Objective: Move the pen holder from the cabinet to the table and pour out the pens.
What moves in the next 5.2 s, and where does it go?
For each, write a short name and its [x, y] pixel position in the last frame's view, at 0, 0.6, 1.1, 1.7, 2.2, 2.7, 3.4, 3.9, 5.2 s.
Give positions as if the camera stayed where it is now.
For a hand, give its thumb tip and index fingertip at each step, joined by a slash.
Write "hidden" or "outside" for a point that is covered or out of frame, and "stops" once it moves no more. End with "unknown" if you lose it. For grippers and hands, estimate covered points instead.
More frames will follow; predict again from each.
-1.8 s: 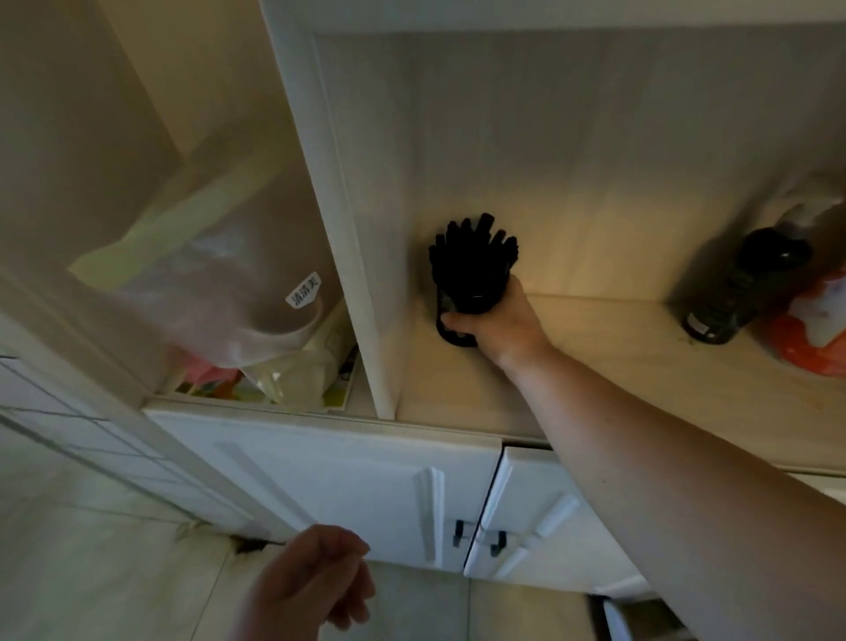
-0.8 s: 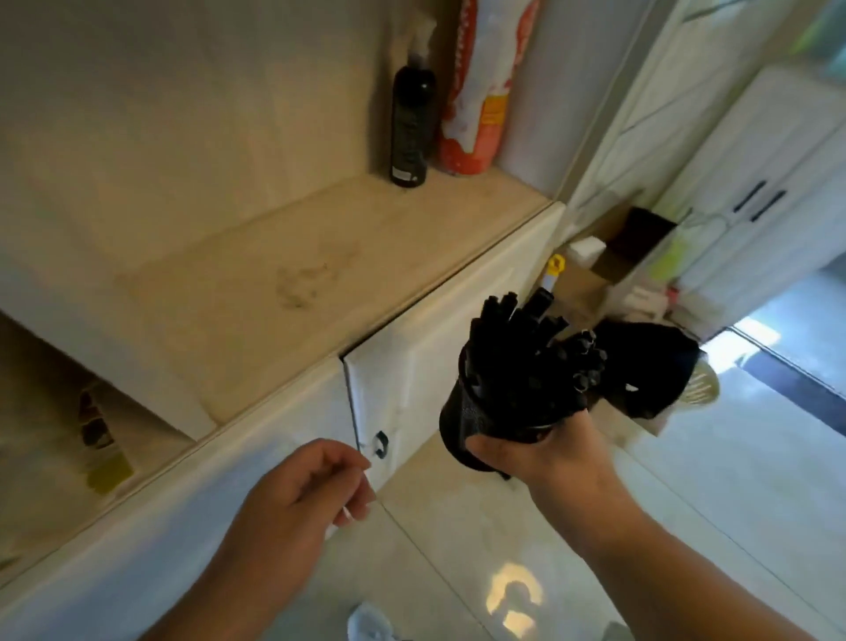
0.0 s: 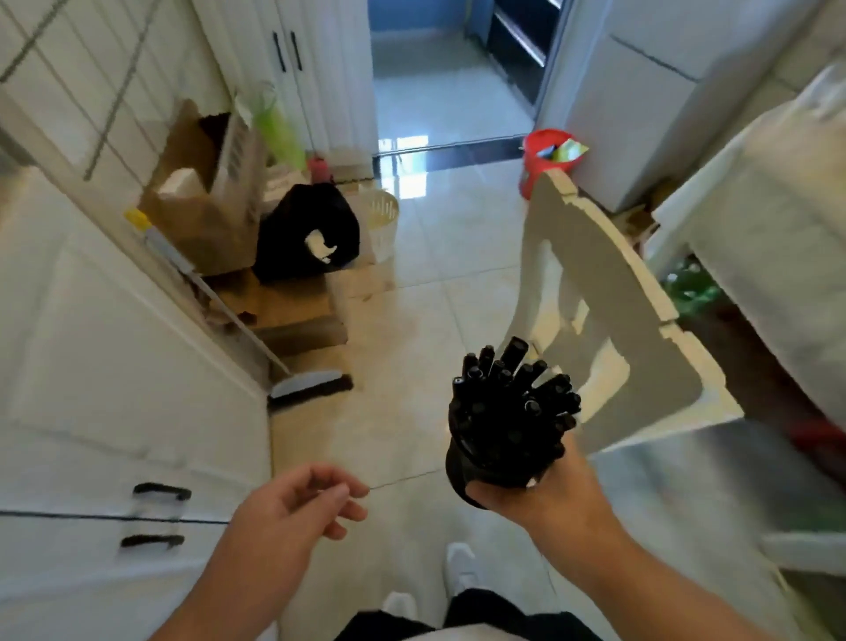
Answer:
black mesh pen holder: [492, 456] outside outside outside outside outside outside outside outside
bunch of black marker pens: [513, 400] outside outside outside outside outside outside outside outside
left hand: [334, 491]/[354, 496] [570, 603]/[611, 625] outside outside outside outside outside outside outside
right hand: [469, 492]/[499, 423] outside outside outside outside outside outside outside outside

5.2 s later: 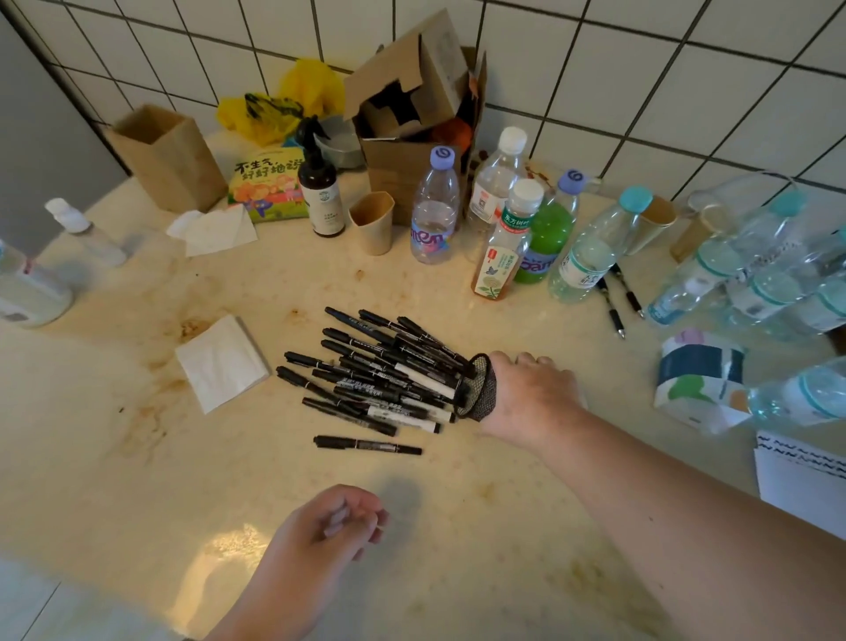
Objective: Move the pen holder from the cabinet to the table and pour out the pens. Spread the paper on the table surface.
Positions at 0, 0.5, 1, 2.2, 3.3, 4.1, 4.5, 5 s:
black mesh pen holder: [492, 389] [514, 394] [540, 408] stops
blank white paper sheet: [806, 492] [806, 492] [806, 492] [816, 597] [823, 615] [590, 487] [505, 487] [395, 521]
slim black double-ended marker: [368, 445] [370, 485] stops
left hand: [365, 523]/[378, 520] [386, 510]/[392, 504] [400, 498]/[414, 499] outside outside [487, 583]/[514, 595] [397, 553]/[421, 561] [302, 518]/[315, 520]
right hand: [481, 411]/[493, 370] [500, 432]/[521, 367] [537, 457]/[560, 404] outside outside outside outside/[584, 630] outside/[464, 640]

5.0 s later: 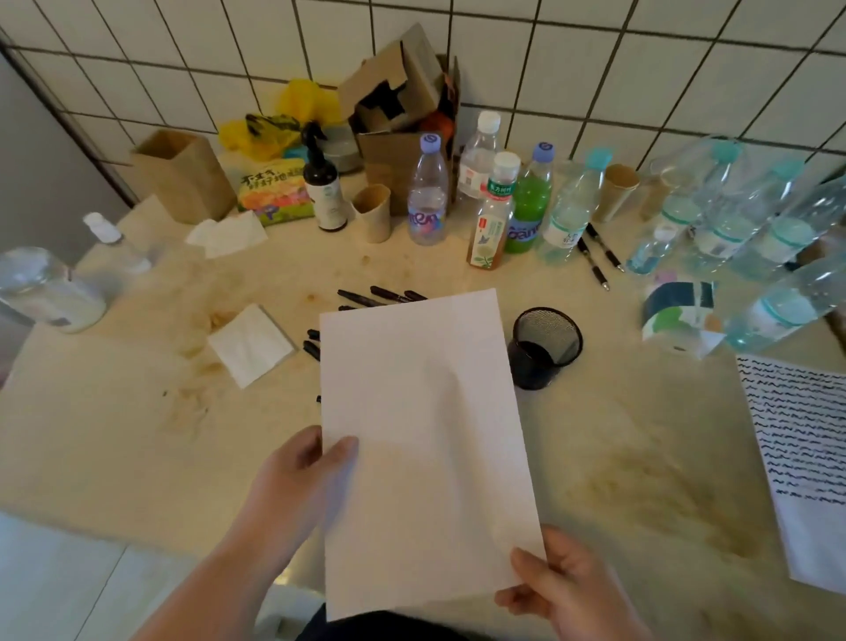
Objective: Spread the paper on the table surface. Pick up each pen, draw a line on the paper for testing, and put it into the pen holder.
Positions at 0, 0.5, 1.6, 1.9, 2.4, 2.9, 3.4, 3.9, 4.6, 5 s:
blank white paper sheet: [426, 452] [356, 430] [342, 550] [356, 531] [343, 540] [346, 539] [364, 536] [354, 530] stops
slim black double-ended marker: [400, 432] [400, 432] [400, 432] [400, 432] [400, 432] [396, 410] [415, 386] [391, 427] [400, 421] [396, 427]
left hand: [349, 439]/[358, 447] [320, 413]/[312, 419] [322, 448]/[316, 440] [336, 432]/[341, 411] [336, 457]/[338, 442] [347, 427]/[341, 421] [357, 420]/[348, 410] [362, 425]/[360, 421] [356, 420]/[368, 411] [366, 426]/[349, 439]
right hand: [510, 563]/[499, 541] [433, 410]/[437, 420] [422, 485]/[434, 436] [425, 455]/[441, 394] [392, 458]/[403, 420] [412, 414]/[412, 405] [432, 394]/[435, 403] [371, 415]/[374, 422] [381, 414]/[376, 416] [376, 416]/[370, 425]

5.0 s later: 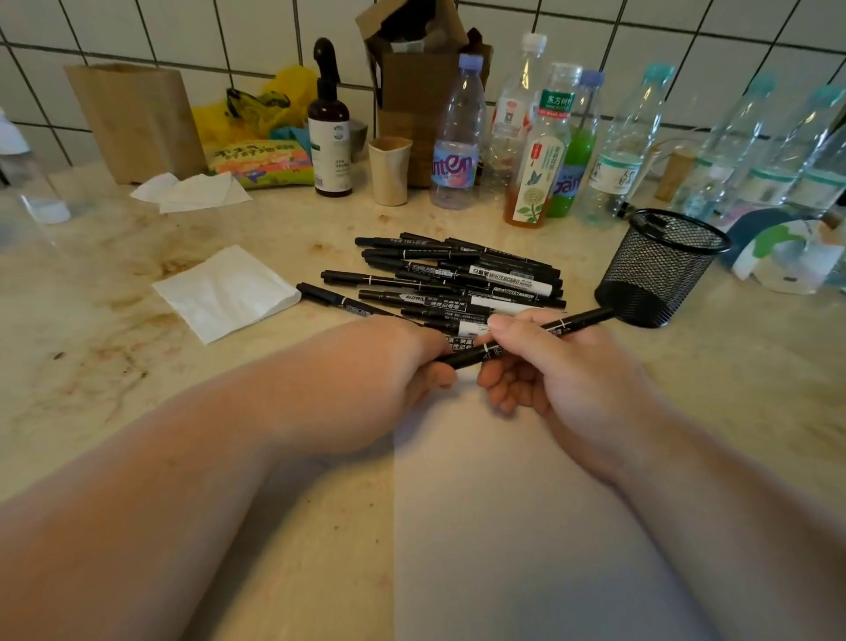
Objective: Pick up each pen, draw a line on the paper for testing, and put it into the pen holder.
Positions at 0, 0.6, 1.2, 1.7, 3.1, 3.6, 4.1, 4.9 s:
slim black double-ended marker: [522, 338] [542, 334] [510, 344] [493, 352] [526, 318] [488, 332] [494, 330] [498, 329]
left hand: [452, 365]/[427, 388] [407, 337]/[404, 370] [398, 341]/[424, 336] [401, 363]/[417, 356] [409, 323]/[427, 328] [434, 346]/[426, 358] [439, 346]/[425, 367] [461, 364]/[448, 365]
right hand: [488, 317]/[475, 339] [514, 317]/[493, 336] [473, 334]/[456, 338] [454, 343]/[440, 350] [519, 305]/[501, 308] [488, 322]/[475, 321] [502, 316]/[473, 316] [493, 335]/[480, 318]

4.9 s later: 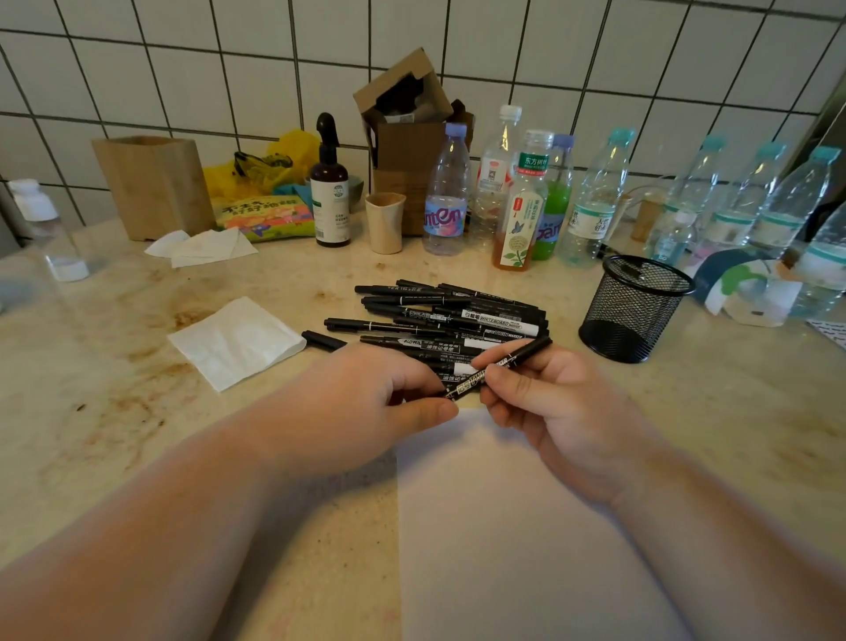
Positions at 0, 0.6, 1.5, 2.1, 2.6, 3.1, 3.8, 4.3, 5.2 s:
black mesh pen holder: [634, 309] [634, 309] [634, 309] [634, 309] [634, 309] [597, 320] stops
slim black double-ended marker: [489, 371] [486, 375] [480, 388] [665, 264] [659, 283] [628, 296] [607, 304] stops
thick black marker: [443, 386] [443, 386] [443, 386] [443, 386] [443, 386] [443, 386] [451, 394] [464, 346] [500, 397]
left hand: [457, 405]/[445, 406] [464, 434]/[444, 412] [441, 412]/[447, 388] [450, 467]/[436, 417] [449, 475]/[445, 423] [449, 472]/[439, 425] [430, 434]/[403, 410] [426, 367]/[407, 382] [451, 411]/[425, 442]
right hand: [485, 377]/[472, 362] [481, 359]/[475, 366] [478, 381]/[476, 380] [682, 254]/[673, 253] [668, 256]/[667, 286] [621, 266]/[638, 305] [463, 397]/[467, 384] [492, 333]/[500, 334] [469, 383]/[481, 408]

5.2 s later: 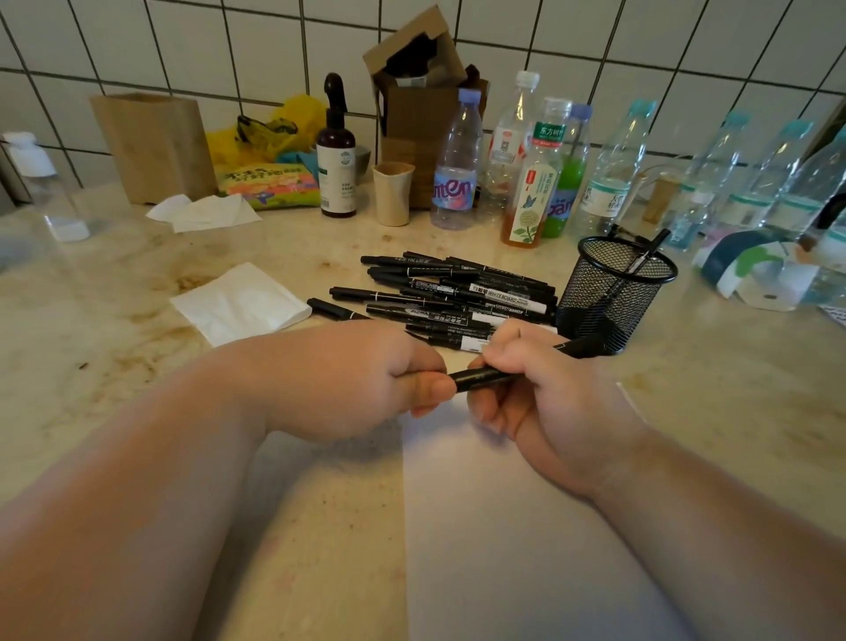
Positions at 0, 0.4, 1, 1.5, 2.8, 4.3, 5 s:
thick black marker: [509, 369] [510, 344] [574, 335] [516, 362] [525, 338] [525, 328] [691, 249]
left hand: [461, 378]/[433, 408] [466, 357]/[454, 361] [401, 309]/[398, 341] [422, 358]/[428, 347] [432, 354]/[440, 345] [447, 331]/[450, 355] [436, 359]/[444, 359]
right hand: [480, 351]/[492, 375] [496, 315]/[497, 345] [541, 316]/[532, 334] [473, 355]/[464, 360] [517, 324]/[500, 331] [511, 326]/[505, 315] [691, 231]/[663, 245]

